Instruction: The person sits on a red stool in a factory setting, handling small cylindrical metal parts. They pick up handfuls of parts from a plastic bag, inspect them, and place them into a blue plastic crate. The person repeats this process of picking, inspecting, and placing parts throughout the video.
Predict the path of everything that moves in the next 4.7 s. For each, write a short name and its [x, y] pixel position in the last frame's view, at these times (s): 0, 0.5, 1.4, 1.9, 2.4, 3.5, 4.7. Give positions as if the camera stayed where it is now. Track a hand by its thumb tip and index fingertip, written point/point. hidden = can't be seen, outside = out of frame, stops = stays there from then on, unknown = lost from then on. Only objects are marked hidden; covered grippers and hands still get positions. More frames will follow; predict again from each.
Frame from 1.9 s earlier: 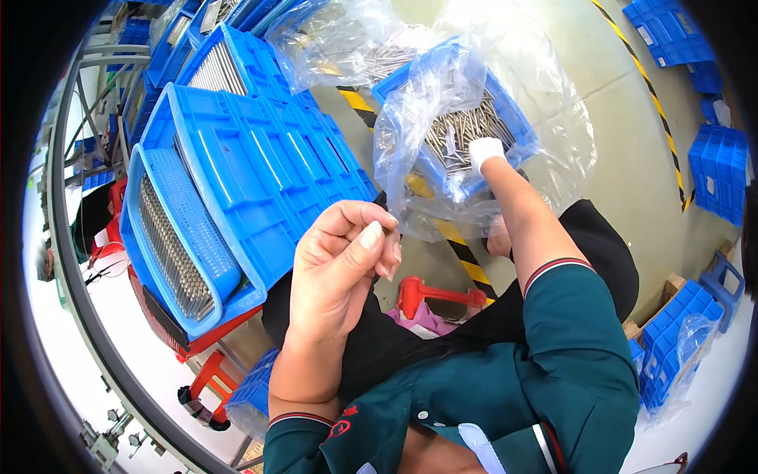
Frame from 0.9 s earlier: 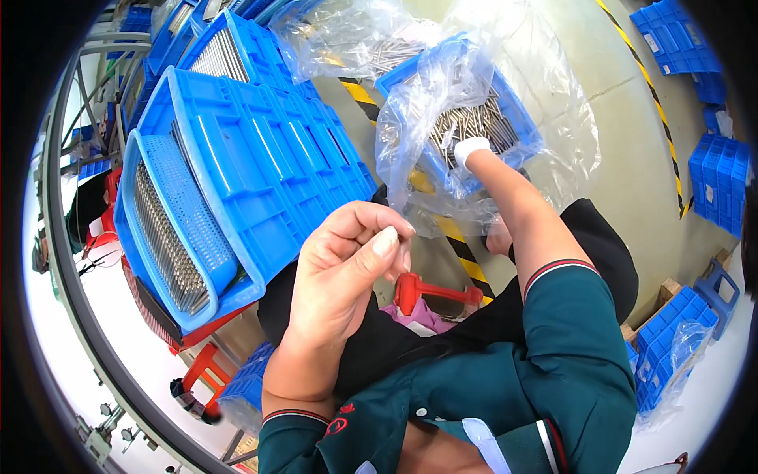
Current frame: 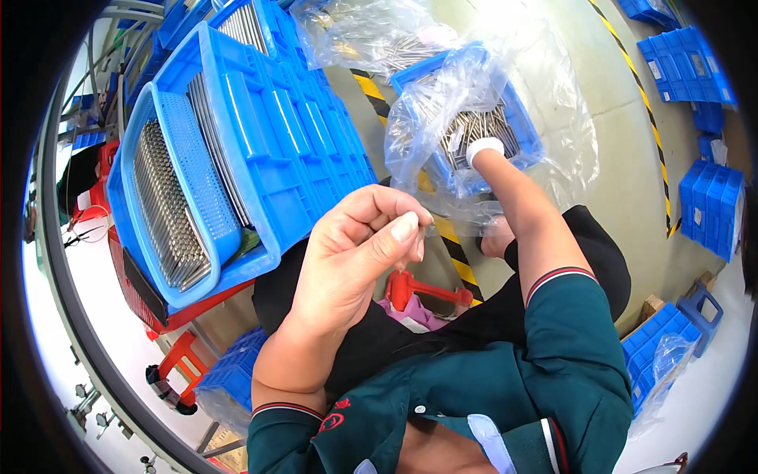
bunch of shiny metal rods: hidden hidden hidden hidden [476, 102] [444, 177] [468, 190]
left hand: [411, 219]/[422, 216] [405, 223]/[418, 219] [404, 220]/[420, 218] [394, 211]/[411, 208] [364, 150]/[381, 152] [388, 151]/[408, 153] [401, 193]/[410, 195]
right hand: [475, 154]/[476, 154] [466, 150]/[467, 146] [457, 155]/[459, 150] [474, 145]/[477, 146] [484, 110]/[483, 119] [457, 190]/[463, 196] [472, 207]/[474, 195]

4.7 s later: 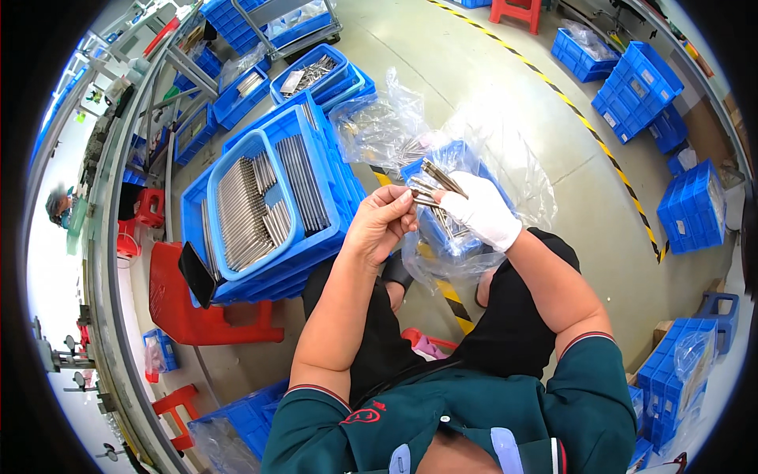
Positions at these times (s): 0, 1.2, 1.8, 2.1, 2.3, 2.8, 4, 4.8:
bunch of shiny metal rods: [437, 190] [431, 200] [432, 198] [431, 197] [432, 194] [429, 203] [430, 207] [442, 204]
left hand: [405, 191]/[410, 195] [408, 195]/[405, 203] [403, 192]/[406, 197] [408, 194]/[411, 197] [411, 193]/[412, 197] [403, 190]/[408, 195] [401, 197]/[411, 193] [377, 182]/[379, 185]
right hand: [439, 196]/[443, 198] [437, 207]/[443, 206] [438, 204]/[445, 203] [437, 204]/[444, 204] [436, 200]/[444, 202] [436, 205]/[442, 212] [436, 208]/[435, 215] [446, 206]/[448, 211]

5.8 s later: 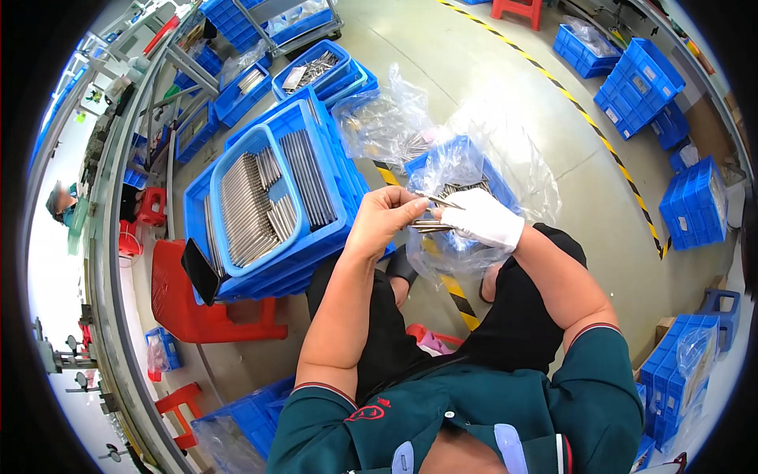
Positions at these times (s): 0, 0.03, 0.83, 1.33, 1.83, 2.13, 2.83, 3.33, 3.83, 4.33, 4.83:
bunch of shiny metal rods: [434, 214] [433, 215] [432, 224] [435, 217] [435, 205] [436, 229] [445, 195] [442, 184] [440, 226] [439, 189] [441, 186]
left hand: [424, 202]/[420, 207] [424, 200]/[419, 206] [417, 199]/[414, 200] [413, 189]/[418, 197] [395, 173]/[410, 182] [445, 194]/[447, 205] [426, 175]/[447, 165] [421, 163]/[423, 170] [434, 179]/[426, 183] [396, 162]/[404, 177] [400, 168]/[414, 178]
right hand: [435, 215]/[447, 225] [435, 214]/[446, 225] [432, 227]/[449, 236] [433, 220]/[446, 233] [440, 208]/[441, 221] [420, 253]/[422, 253] [439, 153]/[438, 159] [450, 161]/[440, 176] [435, 212]/[430, 233] [446, 195]/[443, 207] [445, 193]/[450, 205]

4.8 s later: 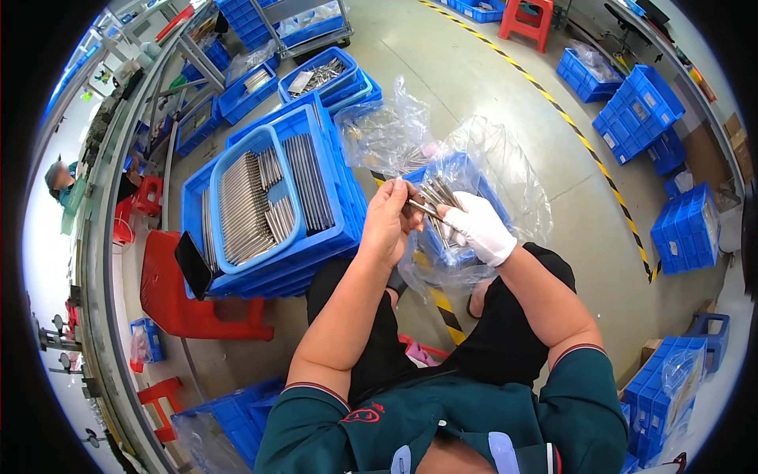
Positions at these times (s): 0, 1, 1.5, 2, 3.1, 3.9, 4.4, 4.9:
bunch of shiny metal rods: [438, 200] [446, 196] [442, 199] [436, 207] [436, 221] [435, 214] [440, 216] [431, 227]
left hand: [400, 180]/[412, 191] [416, 200]/[423, 203] [412, 192]/[414, 196] [421, 205]/[419, 208] [414, 211]/[412, 214] [408, 198]/[415, 201] [393, 190]/[395, 195] [417, 204]/[414, 209]
right hand: [442, 207]/[445, 220] [448, 203]/[452, 210] [446, 208]/[449, 211] [441, 216]/[448, 216] [438, 225]/[444, 235] [439, 219]/[444, 230] [444, 218]/[449, 231] [433, 226]/[440, 242]

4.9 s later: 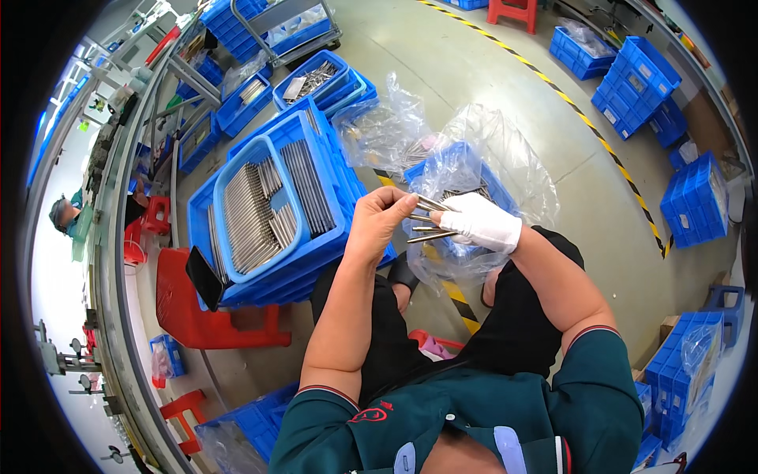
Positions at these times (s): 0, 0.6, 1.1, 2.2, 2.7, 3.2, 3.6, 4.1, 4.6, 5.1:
bunch of shiny metal rods: [432, 219] [431, 220] [429, 229] [334, 201] [242, 221] [242, 230] [243, 222] [238, 236] [229, 240] hidden
left hand: [415, 198]/[414, 203] [402, 191]/[402, 197] [422, 206]/[418, 207] [409, 184]/[421, 194] [440, 190]/[437, 173] [453, 189]/[446, 168] [456, 191]/[452, 168] [458, 199]/[454, 174] [440, 201]/[435, 184] [423, 205]/[424, 204]
right hand: [434, 218]/[443, 233] [431, 221]/[444, 236] [434, 229]/[446, 237] [351, 214]/[354, 204] [252, 220]/[257, 209] [252, 230]/[249, 222] [250, 221]/[250, 217] [245, 233]/[245, 232] [233, 197]/[229, 195] [467, 132]/[469, 129]

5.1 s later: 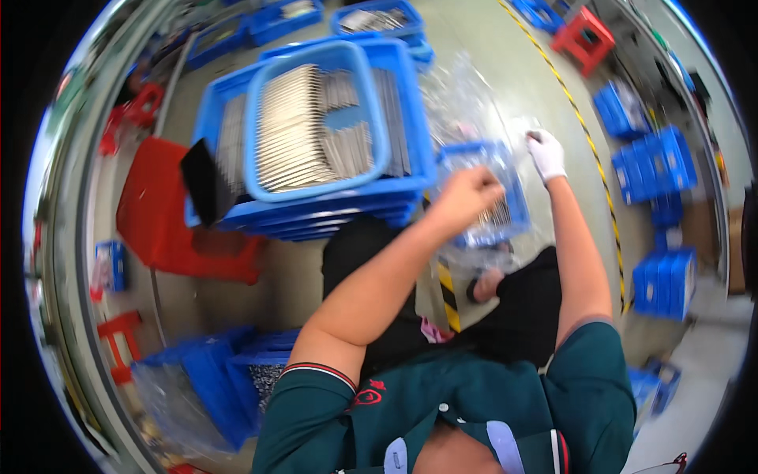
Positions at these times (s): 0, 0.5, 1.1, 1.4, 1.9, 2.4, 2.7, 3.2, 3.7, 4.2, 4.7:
left hand: [498, 191]/[494, 189] [505, 184]/[502, 186] [502, 184]/[499, 189] [501, 182]/[496, 188] [497, 184]/[494, 187] [502, 185]/[495, 190] [503, 187]/[495, 194] [507, 192]/[500, 197] stops
right hand: [526, 139]/[527, 136] [499, 217]/[498, 218] [471, 226]/[470, 227] [459, 224]/[457, 224] [460, 222]/[458, 225] [469, 205]/[474, 212] [471, 211]/[473, 218] [468, 215]/[468, 219] [481, 225]/[480, 227] [471, 214]/[472, 209] [480, 219]/[480, 222]

